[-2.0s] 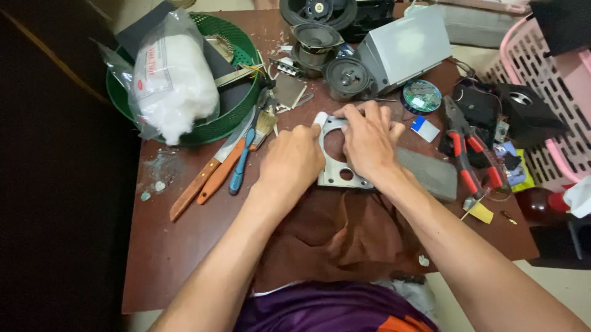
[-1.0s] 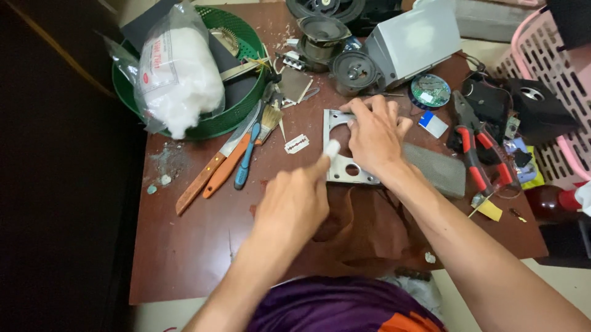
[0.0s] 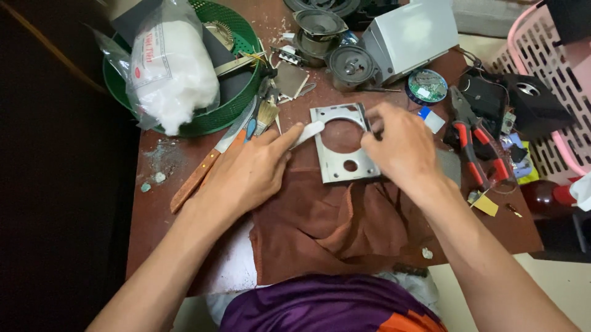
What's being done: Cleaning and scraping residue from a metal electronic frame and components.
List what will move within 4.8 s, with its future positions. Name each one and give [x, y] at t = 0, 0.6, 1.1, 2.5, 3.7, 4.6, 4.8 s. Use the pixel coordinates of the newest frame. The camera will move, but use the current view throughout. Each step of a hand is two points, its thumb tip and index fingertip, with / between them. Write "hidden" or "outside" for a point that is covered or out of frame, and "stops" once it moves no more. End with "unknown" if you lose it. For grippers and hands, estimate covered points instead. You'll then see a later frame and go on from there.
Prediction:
white nail file: [307, 133] [299, 136] [300, 134] [321, 143] [310, 128] [357, 177] [325, 146]
left hand: [288, 156]/[297, 125] [290, 151]/[294, 137] [291, 151]/[297, 142] [305, 151]/[311, 142] [301, 149]/[303, 138] [329, 195]/[336, 170] [311, 168]/[319, 144]
right hand: [372, 137]/[371, 116] [359, 125]/[357, 115] stops

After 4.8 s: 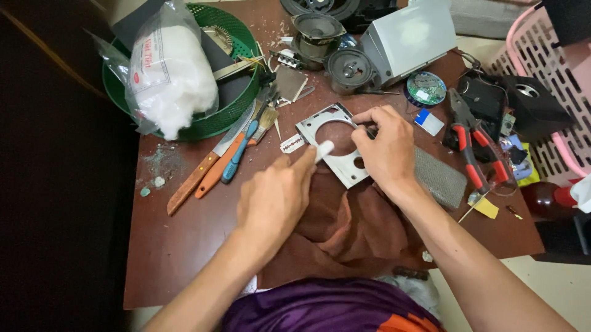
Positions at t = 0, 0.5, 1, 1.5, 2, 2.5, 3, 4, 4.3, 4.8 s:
silver metal frame with round holes: [339, 145] [340, 145] [350, 135] [352, 133] [349, 133] [344, 135] [343, 141] stops
white nail file: [322, 151] [311, 142] [313, 162] [320, 167] [305, 168] [315, 164] [319, 148] [296, 185] stops
wooden-handled knife: [212, 156] [212, 156] [212, 156] [212, 156] [212, 156] [212, 156] [212, 156] [212, 156] [212, 156] [175, 201]
double-edged razor blade: [292, 144] [292, 144] [292, 144] [292, 144] [292, 144] [292, 144] [292, 144] [292, 144] [298, 144] [303, 154]
left hand: [309, 173]/[317, 150] [301, 159]/[304, 142] [299, 201]/[306, 161] [317, 196]/[317, 163] [292, 208]/[300, 172] [305, 201]/[310, 170] [304, 186]/[310, 154] [280, 160]/[284, 156] [290, 143]/[285, 139] [230, 141]/[223, 137]
right hand: [360, 129]/[357, 121] [351, 128]/[364, 109] [368, 105]/[358, 118] [378, 100]/[357, 113] [375, 101]/[356, 115] [367, 101]/[351, 118] [366, 108]/[350, 127] [358, 138]/[376, 121] [342, 141]/[355, 127] [335, 149]/[344, 141]

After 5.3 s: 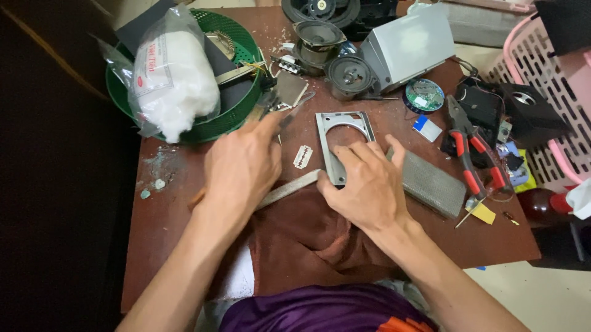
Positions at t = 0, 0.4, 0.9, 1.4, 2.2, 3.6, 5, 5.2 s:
wooden-handled knife: [242, 159] [232, 136] [230, 136] [232, 142] [233, 145] [232, 161] [251, 179] [252, 181]
left hand: [271, 141]/[273, 124] [311, 136]/[293, 140] [310, 137]/[290, 141] [311, 139]/[290, 144] [310, 139]/[290, 146] [306, 137]/[284, 143] [322, 150]/[297, 157] [322, 150]/[299, 160]
right hand: [321, 177]/[334, 151] [335, 183]/[335, 160] [335, 183]/[335, 158] [335, 181]/[334, 157] [333, 182]/[334, 157] [333, 182]/[334, 160] [334, 182]/[340, 158] [333, 181]/[350, 165]

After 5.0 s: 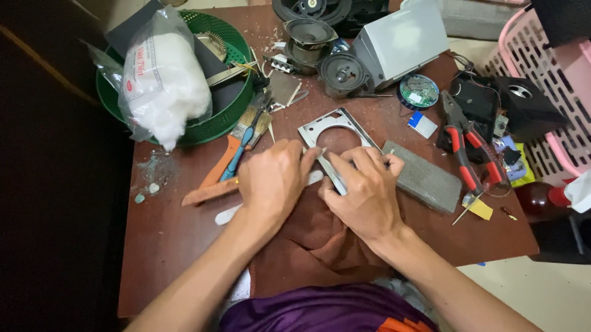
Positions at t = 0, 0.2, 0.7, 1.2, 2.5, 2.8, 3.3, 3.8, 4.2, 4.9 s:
wooden-handled knife: [242, 182] [243, 183] [249, 192] [243, 186] [242, 180] [239, 179] [240, 176] [243, 179] [245, 180] [244, 184]
left hand: [314, 149]/[290, 158] [314, 150]/[292, 161] [322, 156]/[300, 166] [317, 154]/[295, 166] [315, 148]/[292, 158] [309, 144]/[289, 155] [315, 143]/[292, 154] [316, 145]/[292, 156] [318, 149]/[297, 159] [319, 150]/[297, 161]
right hand: [327, 181]/[332, 157] [326, 181]/[342, 164] [325, 179]/[342, 168] [327, 180]/[343, 169] [322, 175]/[340, 165] [322, 175]/[340, 167] [319, 176]/[339, 166] [320, 174]/[338, 166] [320, 175]/[339, 166] [318, 176]/[342, 154]

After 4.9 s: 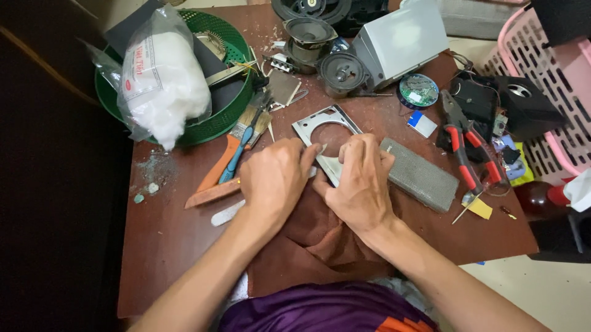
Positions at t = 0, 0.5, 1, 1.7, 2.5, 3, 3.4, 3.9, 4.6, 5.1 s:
wooden-handled knife: [244, 183] [231, 167] [237, 158] [246, 178] [249, 190] [240, 186] [244, 190] [248, 191] [244, 185] [244, 183]
left hand: [319, 149]/[297, 160] [299, 135]/[282, 144] [303, 141]/[292, 144] [315, 154]/[301, 159] [316, 161]/[304, 165] [312, 161]/[303, 163] [312, 162]/[304, 163] [319, 165]/[312, 163] [313, 159]/[305, 158] [312, 159]/[305, 159]
right hand: [317, 175]/[342, 153] [332, 188]/[345, 146] [327, 186]/[345, 143] [327, 183]/[346, 140] [327, 184]/[348, 140] [327, 181]/[348, 140] [327, 181]/[349, 140] [334, 176]/[347, 140] stops

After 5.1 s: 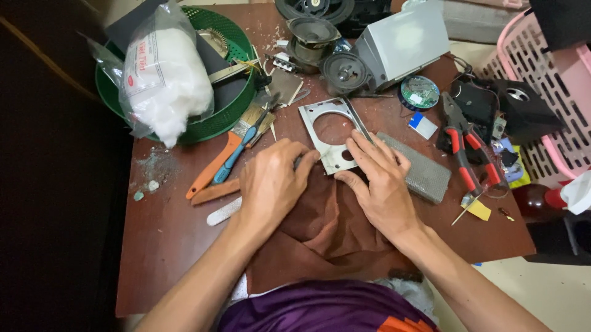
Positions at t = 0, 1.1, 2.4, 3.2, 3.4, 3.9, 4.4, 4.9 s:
silver metal frame with round holes: [336, 136] [332, 141] [346, 159] stops
wooden-handled knife: [247, 183] [224, 125] [235, 125] [232, 109] [237, 107] [235, 107] [233, 107] [234, 112]
left hand: [315, 159]/[308, 159] [287, 128]/[287, 123] [310, 131]/[297, 133] [312, 131]/[298, 133] [315, 133]/[300, 133] [313, 131]/[300, 131] [310, 129]/[297, 129] [313, 134]/[299, 135]
right hand: [338, 175]/[350, 143] [317, 119]/[318, 100] [320, 130]/[325, 124] stops

